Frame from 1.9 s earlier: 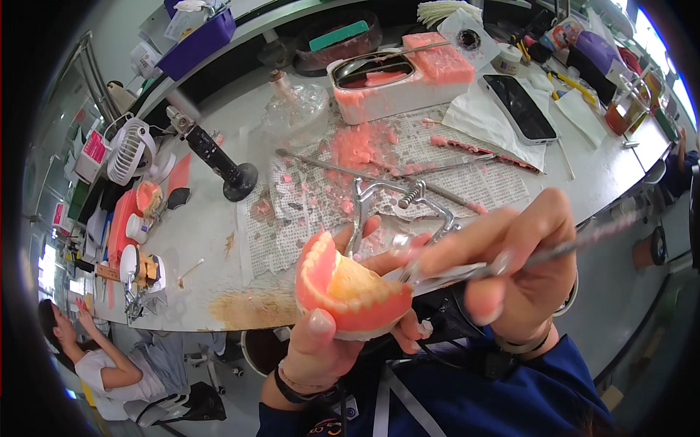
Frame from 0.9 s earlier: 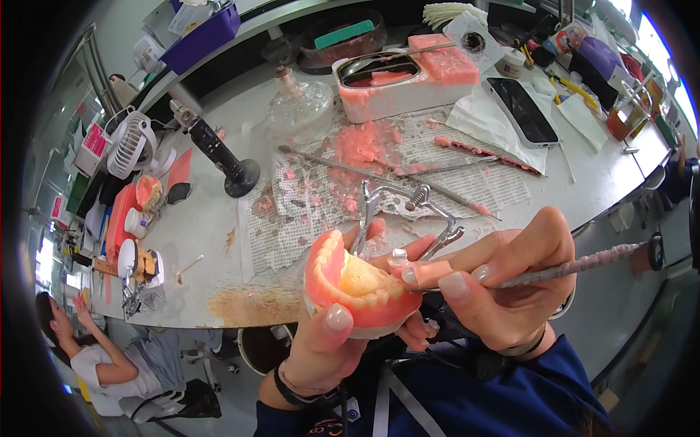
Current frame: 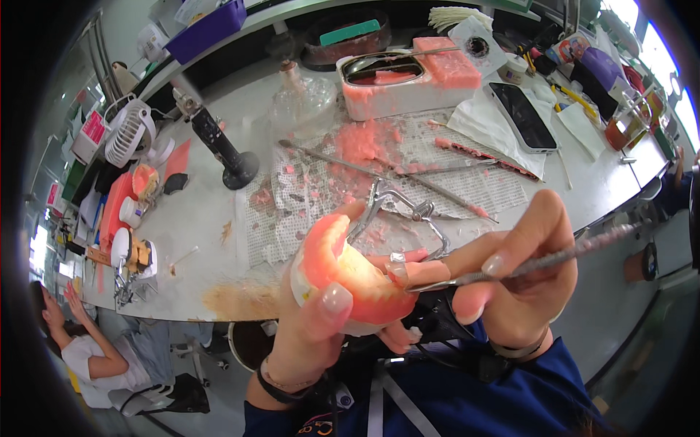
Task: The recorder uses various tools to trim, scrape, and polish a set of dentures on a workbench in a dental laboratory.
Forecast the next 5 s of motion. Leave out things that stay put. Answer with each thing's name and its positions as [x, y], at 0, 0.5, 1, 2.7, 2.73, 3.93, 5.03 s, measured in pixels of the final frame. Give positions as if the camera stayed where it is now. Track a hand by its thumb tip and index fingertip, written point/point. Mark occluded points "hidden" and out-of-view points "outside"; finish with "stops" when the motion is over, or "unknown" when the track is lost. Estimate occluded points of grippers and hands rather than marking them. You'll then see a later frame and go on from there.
pink wax denture model on metal articulator: [355, 268] [354, 268] [353, 269] [333, 270] [332, 270] [333, 268] [342, 272]
double-ended metal wax carving tool: [530, 265] [521, 288] [524, 301] [503, 291] [501, 297] [510, 206] [509, 267]
left hand: [341, 289]/[350, 211] [344, 280]/[354, 231] [346, 280]/[352, 233] [260, 293]/[381, 241] [262, 294]/[378, 238] [267, 294]/[389, 261] [315, 298]/[384, 240]
right hand: [469, 317]/[500, 246] [415, 320]/[482, 279] [429, 312]/[480, 287] [401, 299]/[443, 276] [398, 300]/[440, 278] [512, 223]/[511, 196] [410, 290]/[468, 261]

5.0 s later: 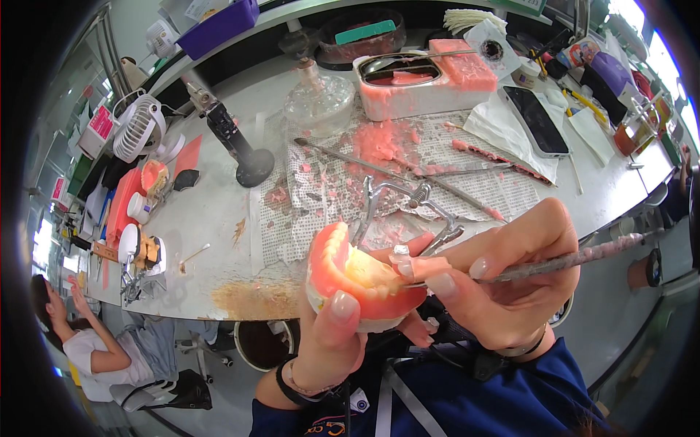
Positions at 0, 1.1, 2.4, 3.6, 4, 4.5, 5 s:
double-ended metal wax carving tool: [530, 270] [525, 280] [522, 287] [517, 303] [512, 300] [509, 314] [527, 284]
left hand: [342, 300]/[403, 241] [358, 294]/[374, 226] [350, 292]/[402, 236] [330, 279]/[383, 226] [333, 289]/[397, 231] [341, 285]/[382, 220] [360, 288]/[364, 220]
right hand: [435, 291]/[492, 264] [418, 310]/[478, 275] [432, 288]/[472, 274] [414, 297]/[457, 286] [408, 310]/[466, 277] [401, 328]/[468, 297] [430, 280]/[488, 260]

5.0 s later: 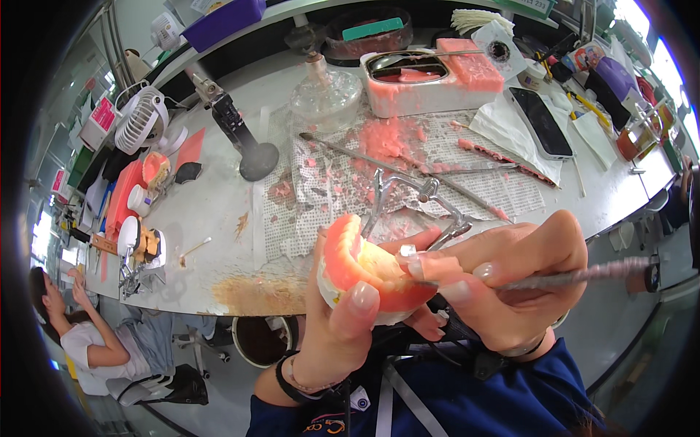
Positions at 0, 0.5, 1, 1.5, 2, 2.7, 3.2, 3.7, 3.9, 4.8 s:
pink wax denture model on metal articulator: [375, 265] [375, 265] [369, 262] [369, 261] [365, 259] [362, 258] [358, 256] [364, 261] stops
double-ended metal wax carving tool: [536, 282] [535, 287] [516, 317] [516, 327] [511, 313] [527, 273] [481, 341] [517, 290] stops
left hand: [369, 284]/[371, 217] [381, 291]/[367, 218] [357, 281]/[387, 220] [364, 277]/[369, 216] [340, 270]/[384, 214] [335, 278]/[404, 228] [342, 277]/[383, 216] [336, 278]/[405, 234] [341, 281]/[405, 235] [352, 281]/[397, 226]
right hand: [439, 277]/[498, 258] [429, 309]/[490, 274] [413, 317]/[463, 297] [409, 334]/[476, 295] [411, 311]/[476, 282] [466, 295]/[508, 245] [396, 298]/[453, 280] [432, 311]/[479, 265] [425, 296]/[474, 267] [424, 302]/[474, 275]

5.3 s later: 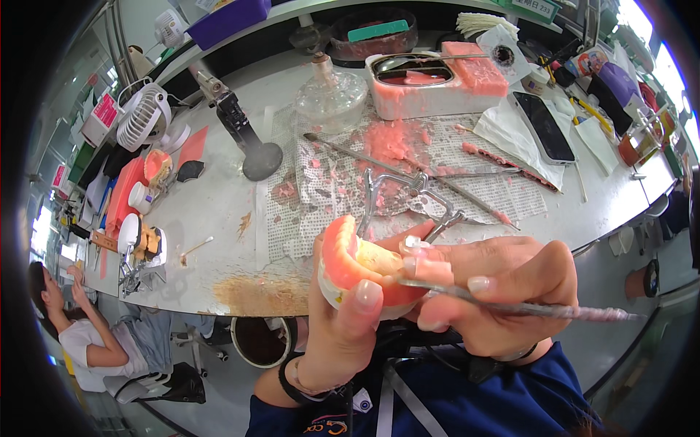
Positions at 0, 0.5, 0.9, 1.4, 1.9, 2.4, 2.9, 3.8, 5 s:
double-ended metal wax carving tool: [523, 309] [526, 284] [537, 264] [522, 238] [519, 305] [510, 323] [546, 272] [540, 237] [533, 254]
left hand: [367, 277]/[369, 213] [367, 282]/[379, 218] [334, 271]/[404, 226] [363, 279]/[399, 226] [347, 286]/[372, 210] [346, 288]/[373, 216] [359, 297]/[384, 210] [377, 302]/[369, 203] [369, 296]/[376, 204]
right hand: [416, 313]/[484, 278] [444, 288]/[497, 262] [502, 283]/[518, 234] [478, 223]/[505, 205] [421, 304]/[482, 279] [415, 310]/[471, 294] [449, 270]/[502, 251] [450, 263]/[494, 249] [447, 277]/[490, 245]

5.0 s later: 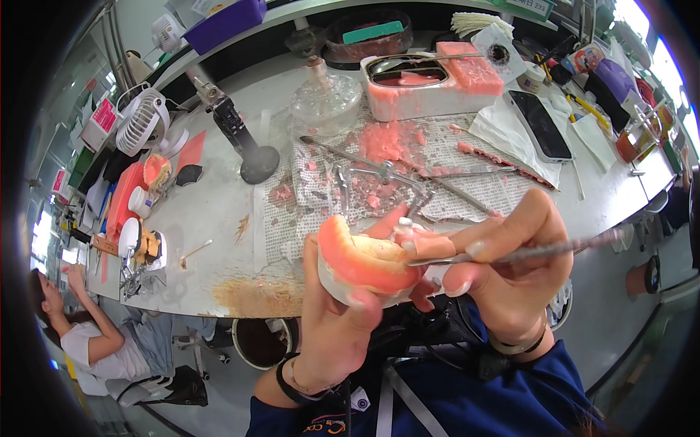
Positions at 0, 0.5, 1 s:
double-ended metal wax carving tool: [525, 253] [499, 322] [486, 329]
left hand: [360, 297]/[370, 206] [327, 286]/[358, 213] [341, 291]/[356, 214]
right hand: [437, 277]/[482, 245] [415, 298]/[454, 292] [397, 302]/[442, 288]

